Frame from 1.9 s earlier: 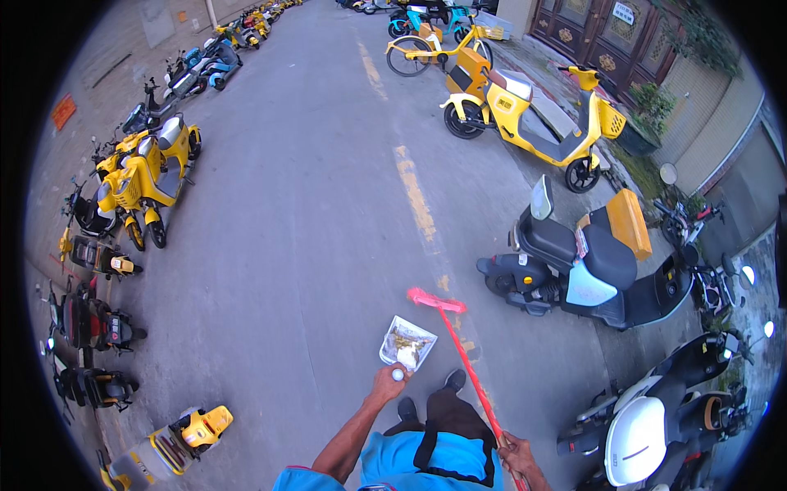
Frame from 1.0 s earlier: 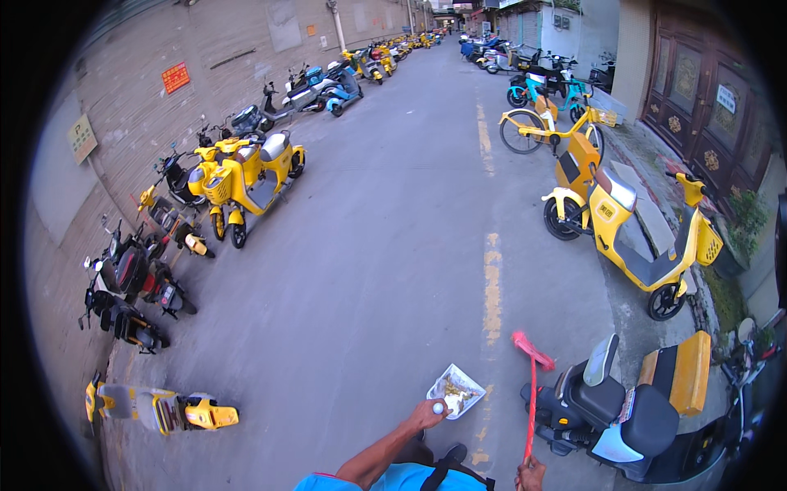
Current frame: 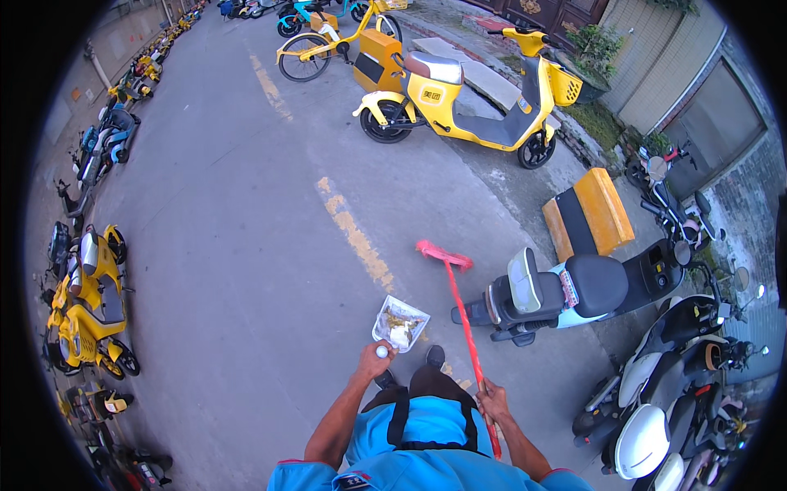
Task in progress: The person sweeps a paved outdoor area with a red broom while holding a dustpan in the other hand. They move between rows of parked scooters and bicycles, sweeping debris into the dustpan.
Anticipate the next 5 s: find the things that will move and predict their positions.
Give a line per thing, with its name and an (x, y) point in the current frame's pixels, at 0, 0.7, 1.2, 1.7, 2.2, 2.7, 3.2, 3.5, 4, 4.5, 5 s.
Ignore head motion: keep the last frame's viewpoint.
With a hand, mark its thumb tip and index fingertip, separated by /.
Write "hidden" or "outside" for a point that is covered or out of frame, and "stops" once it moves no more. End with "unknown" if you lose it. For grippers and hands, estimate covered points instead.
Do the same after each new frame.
red broom: (467, 329) (476, 314) (449, 354) (445, 340) (427, 317) (406, 345) (349, 374) (310, 389) (282, 421) (254, 413) (251, 422)
white long-handled dustpan: (400, 324) (405, 318) (399, 321) (392, 324) (379, 340) (377, 351) (324, 388) (291, 413) (282, 452) (278, 455) (261, 465)
right hand: (478, 394)/(485, 378) (498, 374)/(500, 356) (497, 412)/(495, 392) (489, 404)/(487, 387) (466, 367)/(457, 359) (422, 359)/(414, 355) (373, 370)/(370, 368) (356, 373)/(355, 371) (312, 359)/(322, 361) (282, 374)/(277, 373) (274, 395)/(269, 384)

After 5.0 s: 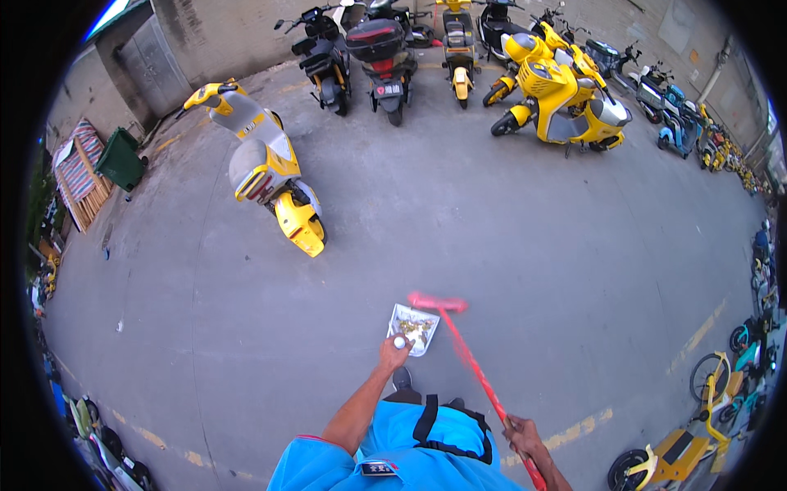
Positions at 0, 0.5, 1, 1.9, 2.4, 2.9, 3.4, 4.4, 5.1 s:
red broom: (473, 365) (425, 315) (417, 253) (434, 223) (406, 203) (390, 169) (392, 200) (402, 201) (404, 205)
white long-handled dustpan: (412, 330) (383, 320) (378, 290) (389, 222) (367, 205) (348, 194) (346, 193) (346, 201) (347, 200)
left hand: (413, 342)/(407, 344) (411, 323)/(405, 314) (400, 287)/(395, 281) (396, 242)/(392, 243) (371, 213)/(367, 217) (352, 203)/(350, 207) (352, 203)/(349, 206) (334, 217)/(331, 219) (330, 225)/(327, 225)
right hand: (505, 432)/(510, 416) (475, 392)/(476, 389) (486, 313)/(484, 311) (473, 262)/(471, 254) (449, 245)/(448, 241) (404, 195)/(406, 194) (433, 228)/(433, 224) (431, 236)/(432, 228) (443, 243)/(447, 239)

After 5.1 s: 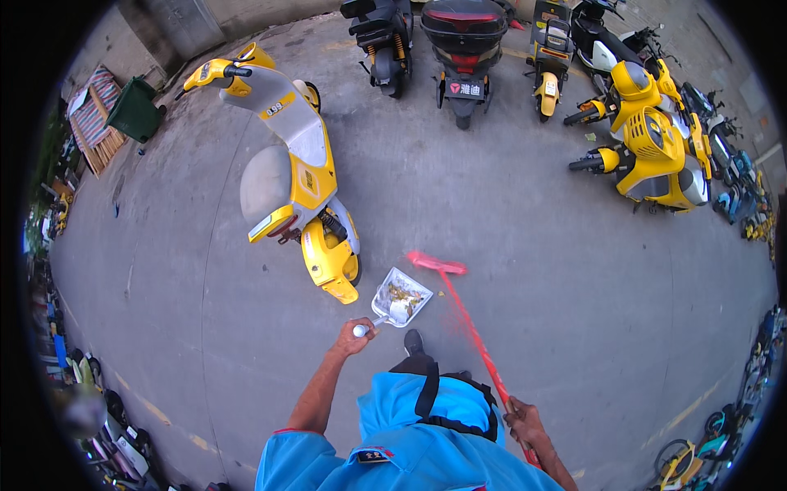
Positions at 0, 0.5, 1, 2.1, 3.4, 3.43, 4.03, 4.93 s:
red broom: (475, 335) (475, 350) (498, 337) (548, 306) (580, 262) (580, 258) (618, 227) (607, 157)
white long-handled dustpan: (401, 298) (403, 302) (402, 300) (490, 278) (543, 233) (543, 232) (564, 198) (573, 156)
left hand: (376, 333)/(372, 331) (374, 333)/(372, 331) (376, 335)/(373, 332) (464, 303)/(459, 301) (522, 241)/(518, 240) (523, 238)/(519, 238) (547, 202)/(543, 202) (563, 161)/(561, 161)
right hand: (508, 417)/(512, 399) (498, 421)/(499, 404) (519, 403)/(525, 383) (549, 378)/(551, 363) (589, 318)/(584, 310) (592, 316)/(586, 308) (616, 260)/(615, 258) (620, 190)/(616, 189)

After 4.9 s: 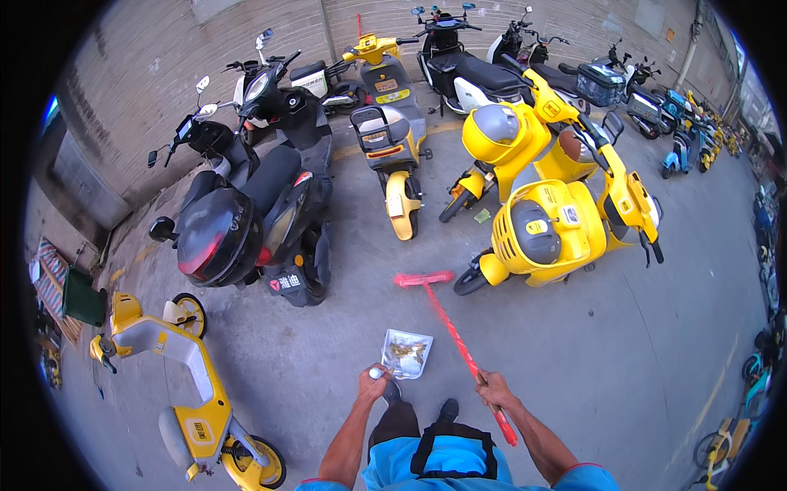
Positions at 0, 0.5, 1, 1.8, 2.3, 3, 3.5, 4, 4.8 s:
red broom: (455, 335) (431, 339) (464, 261) (479, 235) (442, 280) (435, 286) (412, 302) (426, 299) (422, 282)
white long-handled dustpan: (406, 354) (387, 303) (387, 283) (395, 272) (384, 272) (380, 275) (378, 279) (396, 293) (395, 294)
small green packet: (482, 216) (482, 216) (482, 216) (473, 224) (417, 273) (414, 282) (402, 312) stops
left hand: (388, 374)/(386, 374) (384, 319)/(380, 319) (374, 303)/(370, 303) (370, 305)/(365, 307) (376, 301)/(372, 301) (378, 300)/(374, 302) (374, 301)/(370, 302) (368, 301)/(368, 299) (369, 305)/(365, 305)
right hand: (477, 389)/(476, 380) (454, 395)/(454, 388) (465, 308)/(468, 306) (473, 267)/(479, 265) (471, 333)/(472, 327) (459, 335)/(463, 325) (450, 355)/(452, 351) (429, 342)/(431, 339) (422, 318)/(425, 317)

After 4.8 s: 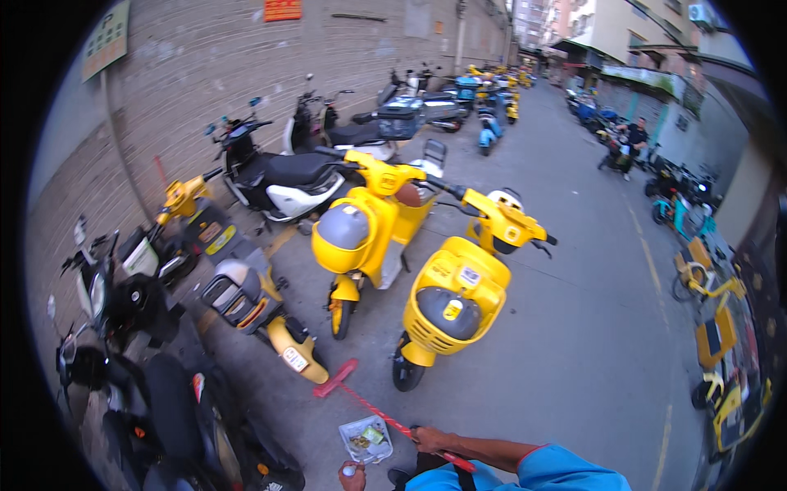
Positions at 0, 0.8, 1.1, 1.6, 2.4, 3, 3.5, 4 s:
red broom: (387, 420) (370, 437) (363, 443) (343, 443) (341, 439) (358, 460) outside outside
white long-handled dustpan: (366, 439) (342, 458) (327, 472) (322, 476) (326, 489) outside outside outside
small green packet: (374, 435) (333, 460) (316, 476) (310, 484) outside outside outside outside
left hand: (356, 464)/(354, 466) (359, 475)/(357, 478) (349, 486)/(347, 489) (346, 486)/(344, 488) (342, 480)/(343, 483) outside outside outside
right hand: (417, 446)/(417, 443) (438, 455)/(427, 443) (431, 456)/(417, 446) (423, 456)/(414, 447) (414, 420)/(404, 417) (404, 428)/(398, 427) (406, 450)/(402, 447) outside/(388, 488)

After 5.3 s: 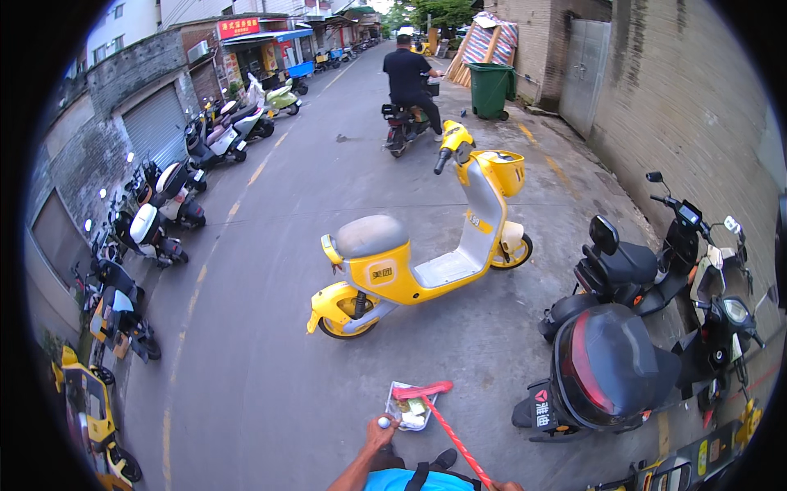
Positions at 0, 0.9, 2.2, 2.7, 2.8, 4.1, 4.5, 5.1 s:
red broom: (451, 435) (268, 360) (276, 205) (332, 173) (338, 171) (457, 119) (476, 111) (495, 98)
white long-handled dustpan: (411, 406) (241, 357) (271, 208) (326, 169) (334, 166) (432, 120) (444, 112) (460, 105)
small green packet: (417, 406) (247, 355) (274, 208) (330, 169) (338, 166) (435, 121) (447, 112) (462, 105)
left hand: (398, 421)/(393, 424) (235, 371)/(235, 376) (260, 210)/(257, 214) (312, 170)/(310, 172) (320, 166)/(317, 169) (421, 120)/(419, 121) (437, 111)/(435, 113) (450, 104)/(449, 105)
right hand: (498, 484)/(487, 485) (307, 393)/(307, 391) (272, 224)/(277, 225) (323, 183)/(331, 188) (329, 180)/(337, 185) (453, 123)/(457, 127) (477, 112)/(481, 116) (497, 97)/(497, 100)

